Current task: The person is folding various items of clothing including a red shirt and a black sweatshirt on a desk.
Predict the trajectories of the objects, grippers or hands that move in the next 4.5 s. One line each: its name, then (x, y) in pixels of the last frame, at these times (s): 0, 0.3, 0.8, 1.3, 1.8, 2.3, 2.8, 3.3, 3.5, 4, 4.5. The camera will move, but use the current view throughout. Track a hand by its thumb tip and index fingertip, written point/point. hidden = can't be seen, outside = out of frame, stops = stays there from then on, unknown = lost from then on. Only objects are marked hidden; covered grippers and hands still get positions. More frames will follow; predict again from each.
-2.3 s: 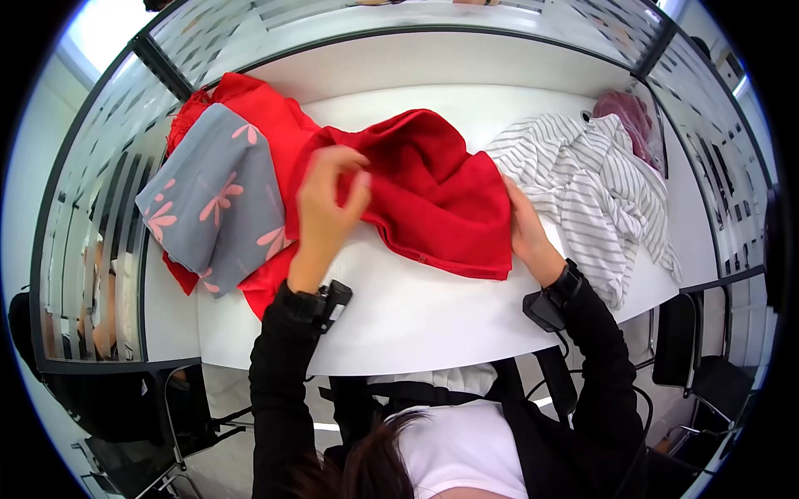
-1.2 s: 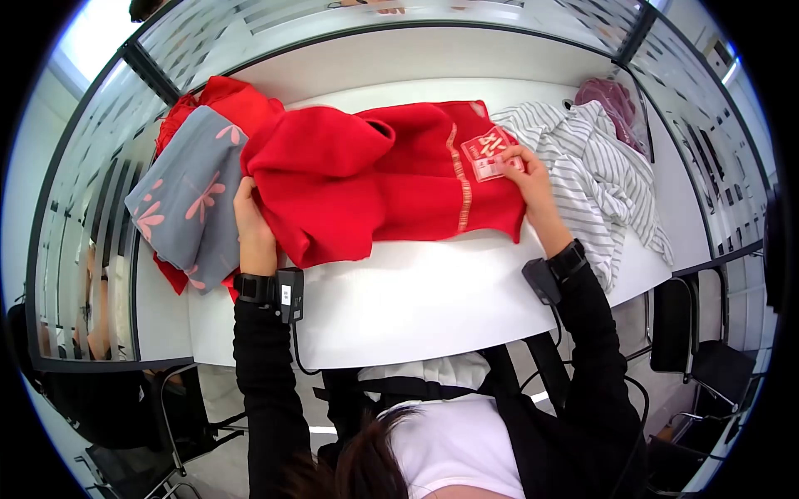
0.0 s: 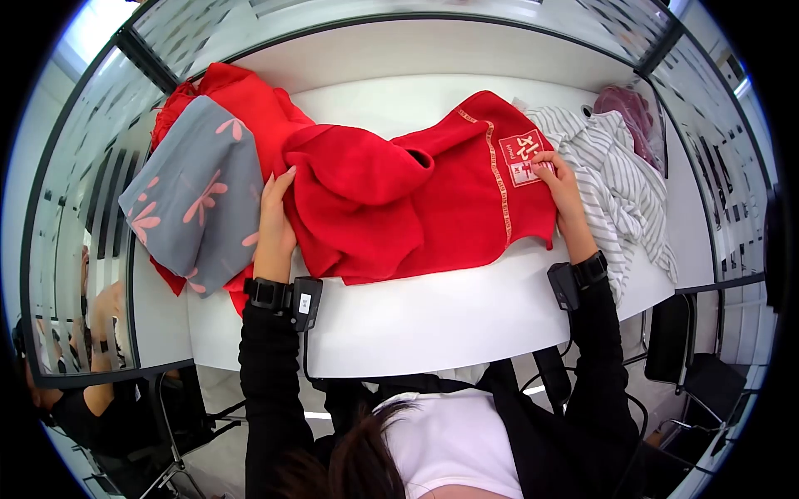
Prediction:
red towel with gold emblem: (406, 202) (406, 201) (406, 202) (381, 179) (384, 184) (381, 189) stops
left hand: (289, 169)/(293, 159) (287, 167)/(292, 161) (287, 163)/(294, 158) (180, 185)/(180, 170) (201, 175)/(175, 155) (198, 190)/(184, 164) (182, 195)/(182, 179) (183, 205)/(184, 190) stops
right hand: (535, 167)/(535, 162) (534, 166)/(534, 162) (529, 170)/(530, 154) (600, 152)/(607, 135) (594, 153)/(590, 148) (595, 148)/(585, 152) (589, 162)/(596, 142) (594, 153)/(594, 145) (591, 155)/(586, 147) (586, 159)/(583, 147) (585, 159)/(582, 148)

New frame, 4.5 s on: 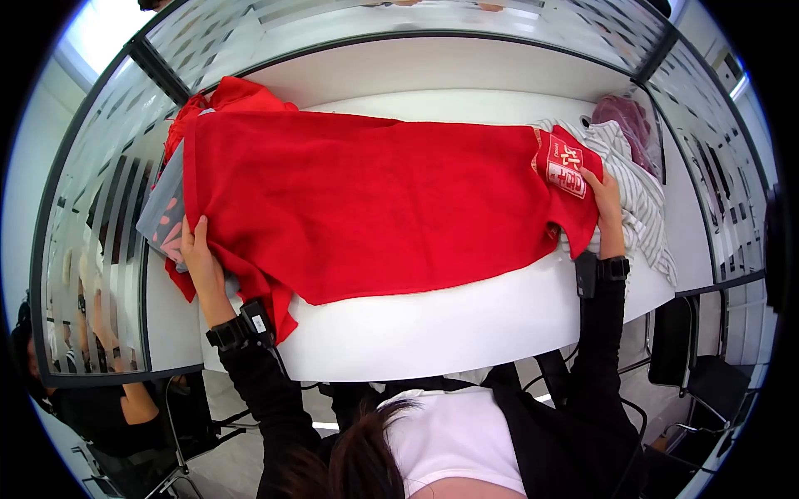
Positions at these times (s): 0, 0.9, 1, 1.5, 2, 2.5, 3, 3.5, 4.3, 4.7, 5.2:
red towel with gold emblem: (387, 207) (379, 198) (379, 198) (378, 197) (382, 207) (383, 204) (397, 207) (386, 191) (408, 225) (410, 224) (393, 97)

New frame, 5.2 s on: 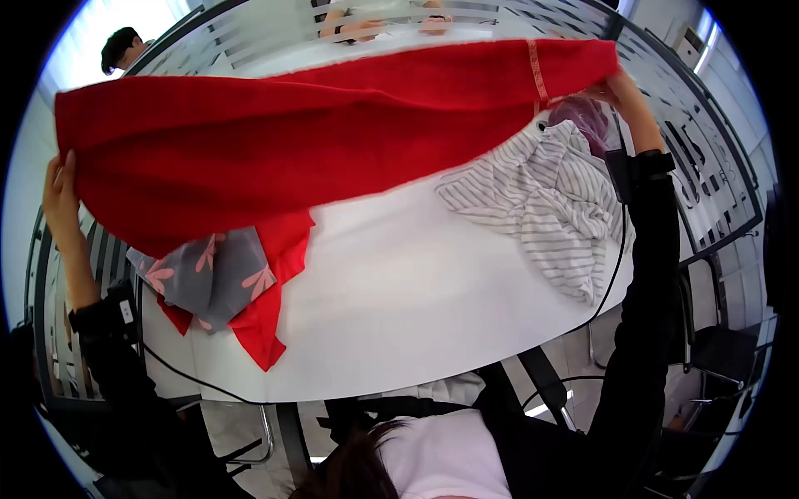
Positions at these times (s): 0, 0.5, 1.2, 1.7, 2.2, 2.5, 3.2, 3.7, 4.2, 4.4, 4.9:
red towel with gold emblem: (343, 131) (363, 192) (351, 250) (352, 250) (354, 250) (350, 253) (343, 242) (338, 244) (302, 197) (295, 138) (317, 118)
left hand: (71, 160)/(67, 158) (84, 209)/(88, 212) (165, 289)/(150, 252) (187, 350)/(175, 315) (180, 323)/(171, 293) (146, 327)/(147, 320) (169, 218)/(163, 213) (170, 208)/(165, 213) (89, 203)/(87, 208) (76, 212)/(76, 222) (72, 192)/(73, 201)
right hand: (596, 51)/(580, 60) (563, 89)/(569, 112) (563, 200)/(552, 159) (583, 217)/(552, 186) (559, 229)/(553, 216) (558, 214)/(559, 198) (496, 129)/(500, 122) (480, 142)/(478, 134) (536, 121)/(531, 117) (581, 94)/(577, 86) (597, 69)/(592, 62)

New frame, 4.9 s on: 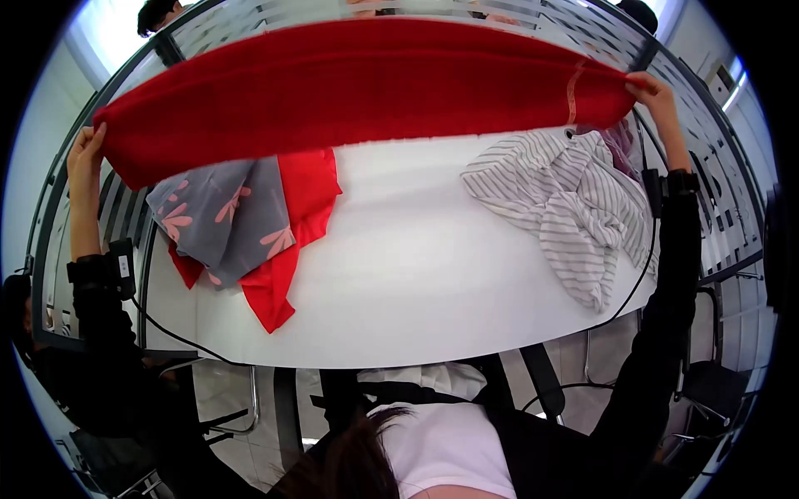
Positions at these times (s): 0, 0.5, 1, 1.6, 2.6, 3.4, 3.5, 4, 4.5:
red towel with gold emblem: (368, 85) (372, 101) (392, 104) (394, 185) (397, 193) (392, 202) stops
left hand: (102, 127)/(102, 136) (88, 137)/(96, 129) (103, 164)/(107, 148) (185, 166)/(181, 162) (180, 203)/(182, 189) (304, 165)/(310, 150) (310, 165)/(316, 149) (317, 156)/(312, 151) (309, 152)/(305, 137)
right hand: (627, 86)/(624, 78) (645, 89)/(640, 80) (641, 96)/(639, 86) (570, 150)/(574, 146) (588, 199)/(583, 193) (482, 173)/(483, 167) (481, 172)/(482, 165) (481, 162)/(488, 160) (488, 154)/(498, 147)

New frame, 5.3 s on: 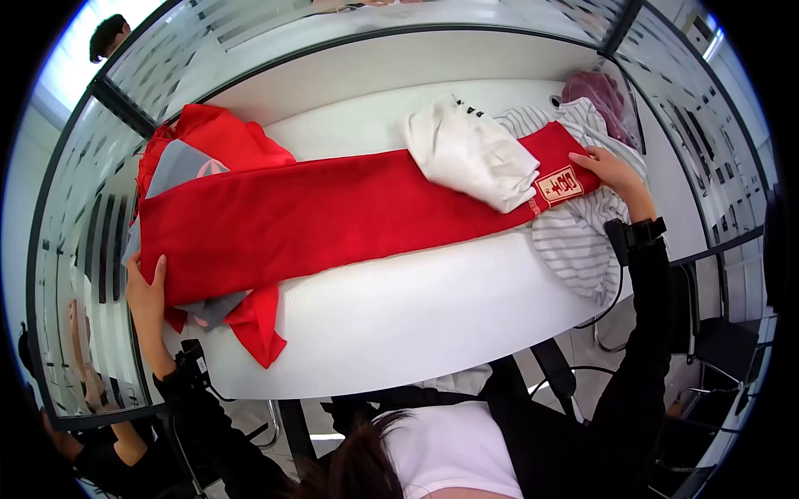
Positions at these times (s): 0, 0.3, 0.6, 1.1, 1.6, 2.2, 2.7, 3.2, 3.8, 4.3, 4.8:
red towel with gold emblem: (362, 208) (361, 209) (362, 213) (364, 286) (416, 261) (352, 197) (371, 340) (364, 199) (366, 253) (374, 218) (380, 217)
cream white garment: (469, 155) (469, 155) (469, 155) (499, 200) (448, 162) (376, 117) stops
left hand: (156, 257)/(140, 254) (148, 254)/(152, 251) (142, 250)/(152, 243) (116, 267)/(129, 249) (417, 265)/(404, 248) (82, 240)/(92, 211) (94, 275)/(116, 257) (160, 264)/(158, 238) (151, 299)/(142, 248) (405, 257)/(393, 170) (385, 225)/(368, 148)
right hand: (572, 153)/(576, 157) (567, 152)/(566, 157) (566, 156)/(563, 157) (619, 141)/(603, 135) (429, 243)/(431, 233) (664, 80)/(642, 57) (665, 101)/(647, 96) (577, 144)/(579, 130) (606, 147)/(587, 127) (418, 233)/(408, 182) (422, 222)/(400, 183)

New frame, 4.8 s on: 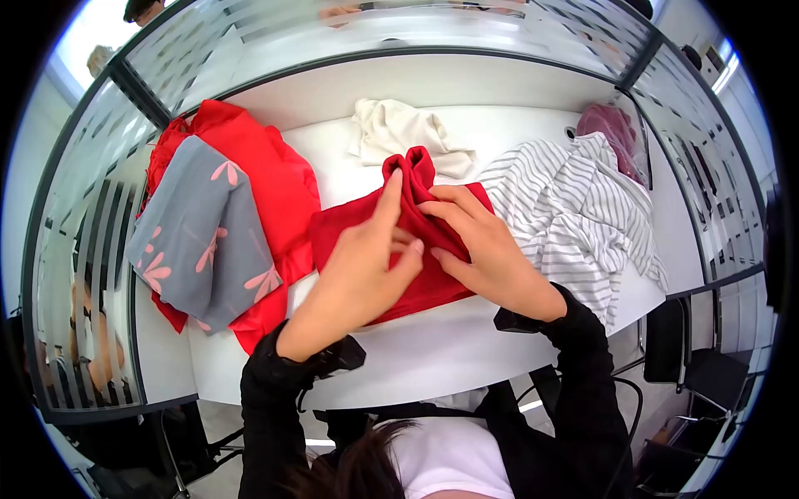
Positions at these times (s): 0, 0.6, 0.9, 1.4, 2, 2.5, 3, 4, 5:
red towel with gold emblem: (406, 243) (405, 257) (402, 262) (384, 269) (354, 285) (363, 277) (371, 284) (446, 183) (436, 214)
cream white garment: (406, 131) (406, 131) (406, 131) (406, 131) (495, 137) (556, 154) stops
left hand: (411, 251)/(400, 174) (368, 246)/(346, 224) (373, 241)/(368, 221) (336, 233)/(334, 202) (283, 237)/(265, 194) (324, 230)/(340, 203) (365, 233)/(367, 182) (340, 254)/(356, 209) (373, 290)/(386, 249)
right hand: (444, 251)/(428, 211) (458, 275)/(425, 266) (456, 289)/(419, 279) (455, 167)/(442, 148) (524, 142)/(524, 136) (397, 311)/(377, 201) (386, 267)/(397, 221) (564, 93)/(562, 70) (508, 156)/(515, 132)

